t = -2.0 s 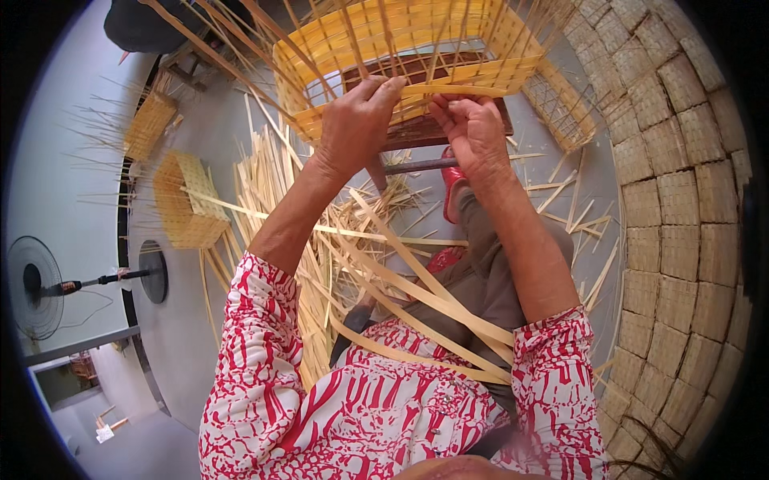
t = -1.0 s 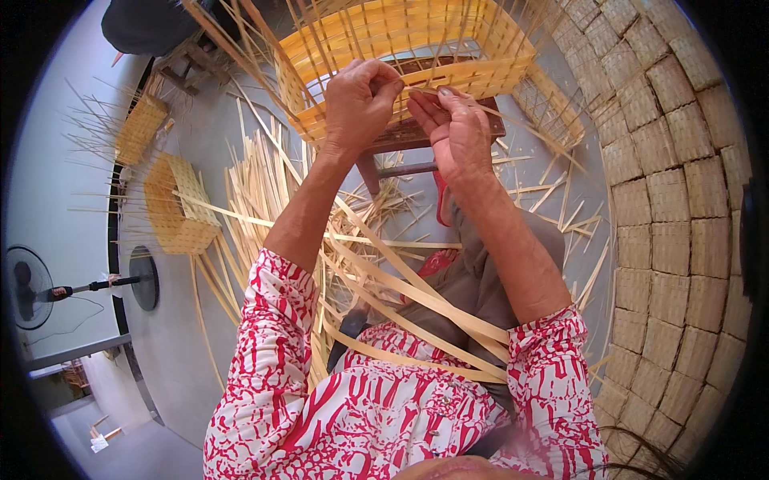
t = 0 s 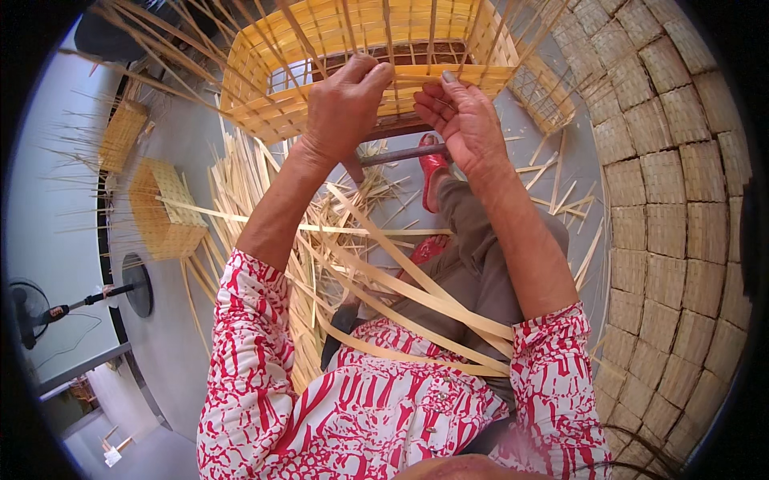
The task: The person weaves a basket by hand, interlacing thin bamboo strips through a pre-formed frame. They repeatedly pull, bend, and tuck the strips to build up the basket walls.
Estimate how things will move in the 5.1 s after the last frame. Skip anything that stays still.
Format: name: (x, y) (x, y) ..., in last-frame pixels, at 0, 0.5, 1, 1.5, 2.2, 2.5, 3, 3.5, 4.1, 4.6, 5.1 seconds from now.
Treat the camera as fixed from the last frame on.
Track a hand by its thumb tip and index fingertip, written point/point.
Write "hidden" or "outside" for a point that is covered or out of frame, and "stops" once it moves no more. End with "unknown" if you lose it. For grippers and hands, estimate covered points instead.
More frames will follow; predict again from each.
unfinished yellow bamboo basket with upright spokes: (370, 66) (370, 55) (369, 54) (368, 64) (370, 66) (365, 63) (402, 54) (453, 84) (406, 53) stops
thin flat bamboo strip: (411, 72) (396, 87) (412, 64) (418, 64) (422, 69) (373, 80) hidden hidden hidden hidden hidden
long flat bamboo strip: (406, 264) (406, 264) (406, 264) (406, 264) (406, 264) (406, 264) (406, 264) (406, 264) (443, 274) (333, 176) (390, 161)
left hand: (384, 81)/(390, 69) (384, 85)/(384, 77) (388, 56)/(385, 55) (387, 60)/(392, 60) (391, 67)/(396, 61) (304, 141)/(283, 119) (265, 67)/(254, 52) (284, 145)/(284, 125) (357, 245)/(363, 235) (414, 221)/(408, 202) (411, 165)/(405, 154)
right hand: (449, 72)/(440, 79) (408, 52)/(396, 50) (449, 66)/(437, 61) (464, 54)/(479, 45) (452, 59)/(459, 54) (473, 62)/(478, 51) (449, 71)/(453, 70) (466, 56)/(458, 44) (424, 263)/(437, 256) (475, 260)/(467, 255) (598, 206)/(588, 192)

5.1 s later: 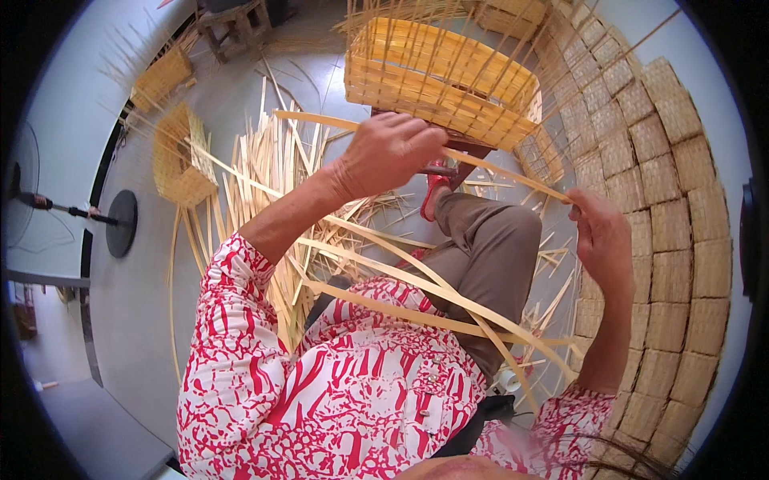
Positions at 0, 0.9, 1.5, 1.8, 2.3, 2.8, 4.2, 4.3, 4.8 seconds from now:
unfinished yellow bamboo basket with upright spokes: (442, 82) (442, 82) (445, 87) (451, 88) (447, 83) (438, 79) (421, 63) stops
long flat bamboo strip: (427, 146) (446, 61) (433, 96) (458, 103) (443, 90) (489, 107) (498, 95) (475, 85) (456, 74)
left hand: (442, 153)/(441, 142) outside (448, 27)/(462, 15) (491, 81)/(503, 59) (536, 93)/(535, 70) (525, 89)/(525, 79) (486, 67)/(493, 51) outside (403, 76)/(418, 37)
right hand: (581, 214)/(573, 200) (559, 168)/(555, 164) (476, 126)/(475, 122) (467, 115)/(466, 113) (460, 109)/(456, 104) (520, 149)/(513, 138) (527, 112)/(515, 101) (526, 112)/(513, 99) (532, 115)/(527, 119)

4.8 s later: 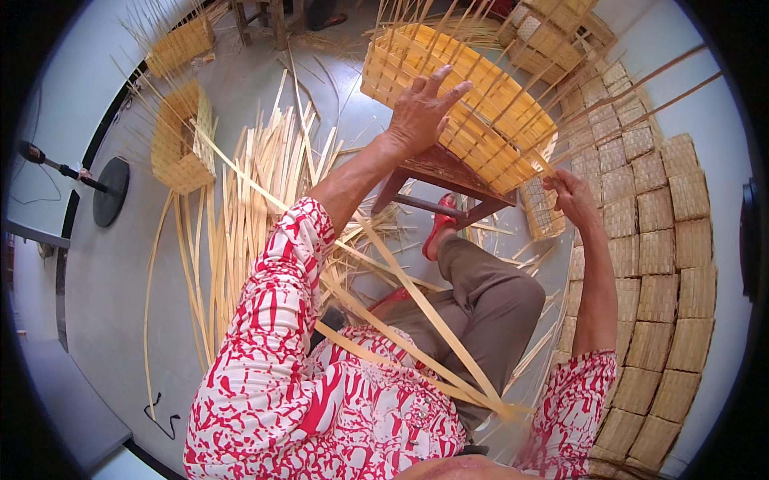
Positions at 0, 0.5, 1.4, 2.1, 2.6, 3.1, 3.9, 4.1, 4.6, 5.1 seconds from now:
unfinished yellow bamboo basket with upright spokes: (459, 106) (457, 102) (482, 142) (493, 159) (499, 140) (492, 115) (497, 106) (496, 104) (497, 102) (498, 112)
long flat bamboo strip: (493, 124) (486, 137) (492, 165) (483, 187) (486, 177) (497, 169) (487, 182) (489, 183) (515, 160) (515, 165)
left hand: (443, 115)/(469, 81) (439, 113)/(469, 95) (489, 162)/(492, 154) (477, 187)/(485, 180) (470, 186)/(474, 174) (462, 164)/(460, 157) (466, 158)/(466, 148) (461, 155)/(464, 144) (464, 143)/(463, 136) (458, 150)/(456, 144)
right hand: (553, 176)/(547, 178) (558, 194)/(547, 185) (499, 170)/(499, 164) (489, 190)/(508, 189) (494, 183)/(511, 184) (536, 169)/(526, 161) (522, 145)/(524, 135) (526, 153)/(532, 137) (568, 157)/(556, 154) (570, 198)/(552, 186)

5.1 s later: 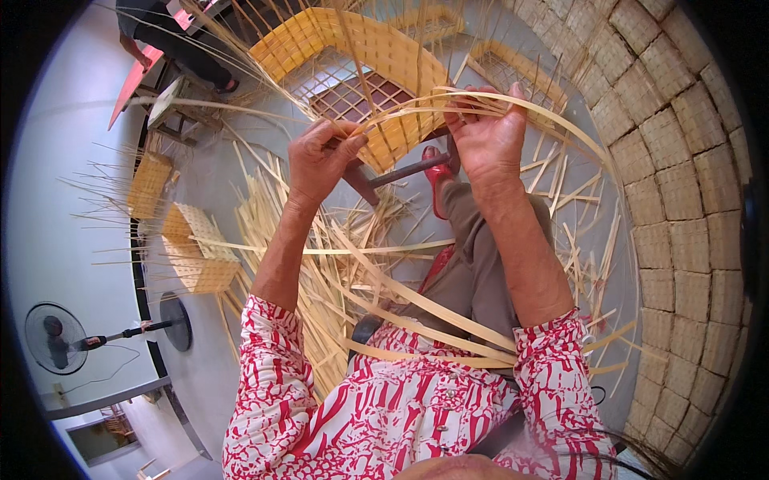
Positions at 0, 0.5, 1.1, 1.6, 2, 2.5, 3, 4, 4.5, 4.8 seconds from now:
unfinished yellow bamboo basket with upright spokes: (351, 82) (347, 91) (340, 127) (333, 120) (379, 119) (378, 117) (382, 116) (369, 128) (362, 143) (366, 120)
long flat bamboo strip: (427, 103) (392, 111) (371, 134) (366, 139) (398, 135) (400, 129) (411, 126) (400, 129) (387, 171) (382, 147)
left hand: (361, 135)/(357, 130) (349, 146)/(344, 142) (299, 166)/(301, 156) (289, 136)/(274, 121) (294, 105)/(288, 86) (366, 123)/(361, 113) (366, 114)/(350, 95) (392, 133)/(386, 133) (378, 174)/(379, 171) (375, 161)/(364, 149)
right hand: (518, 89)/(484, 92) (448, 95)/(446, 63) (441, 115)/(433, 110) (432, 138)/(419, 134) (439, 141)/(423, 140) (426, 130)/(414, 129) (430, 128)/(417, 129) (412, 124)/(429, 126) (390, 166)/(423, 152) (390, 141)/(414, 127)

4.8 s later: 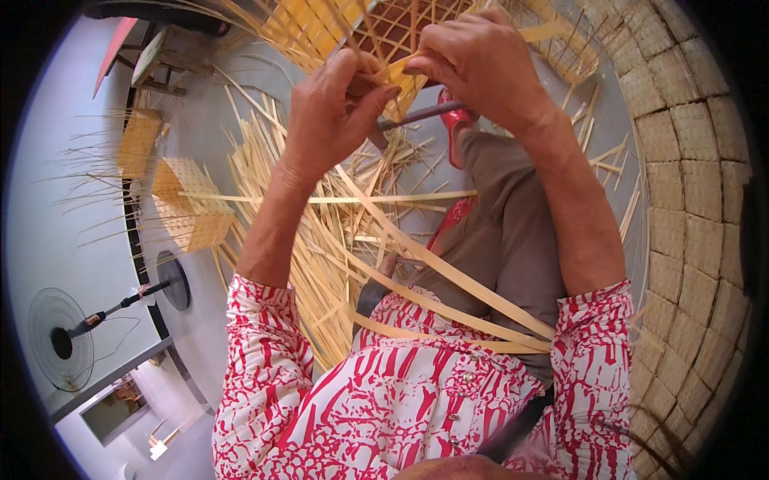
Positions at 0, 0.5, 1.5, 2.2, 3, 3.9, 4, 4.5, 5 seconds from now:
unfinished yellow bamboo basket with upright spokes: (379, 36) outside outside (406, 7) (387, 35) (396, 18) (391, 16) outside outside
long flat bamboo strip: (399, 70) (436, 43) (442, 43) (439, 51) (444, 30) (462, 18) (463, 17) (487, 28) (474, 70)
left hand: (388, 87)/(375, 72) (378, 71)/(371, 62) (382, 48)/(376, 46) (369, 74)/(363, 70) (322, 87)/(320, 81) (305, 86)/(279, 56) (309, 88)/(277, 60) (412, 28)/(407, 21) (415, 27)/(406, 21)
right hand: (410, 60)/(441, 47) (489, 8)/(460, 8) (508, 2)/(480, 8) (491, 10)/(445, 7) (495, 9)/(489, 8) (489, 5)/(479, 7) (485, 6)/(477, 7) (477, 19)/(479, 8) outside

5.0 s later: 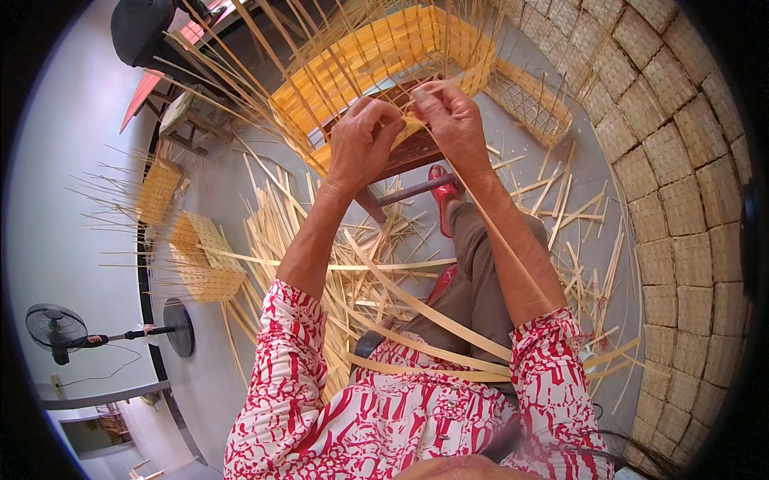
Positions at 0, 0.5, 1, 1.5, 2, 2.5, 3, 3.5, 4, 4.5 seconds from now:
unfinished yellow bamboo basket with upright spokes: (380, 84) (380, 88) (369, 105) (369, 102) (368, 93) (369, 96) (354, 104) stops
long flat bamboo strip: (445, 156) (443, 103) (425, 139) (471, 105) (470, 183) (457, 96) (464, 120) (484, 130) (489, 145) (486, 116)
left hand: (399, 123)/(392, 119) (374, 118)/(376, 112) (400, 143)/(407, 125) (402, 119)/(397, 114) (405, 117)/(402, 111) (405, 107)/(407, 99) (345, 139)/(338, 124) (419, 120)/(414, 115) (418, 120)/(413, 113) (417, 115)/(410, 108)
right hand: (420, 97)/(417, 99) (438, 115)/(434, 111) (447, 142)/(440, 138) (476, 91)/(457, 92) (409, 105)/(409, 95) (432, 112)/(427, 105) (473, 108)/(464, 112) (487, 111)/(482, 111) (434, 110)/(438, 94) (500, 84)/(495, 77)

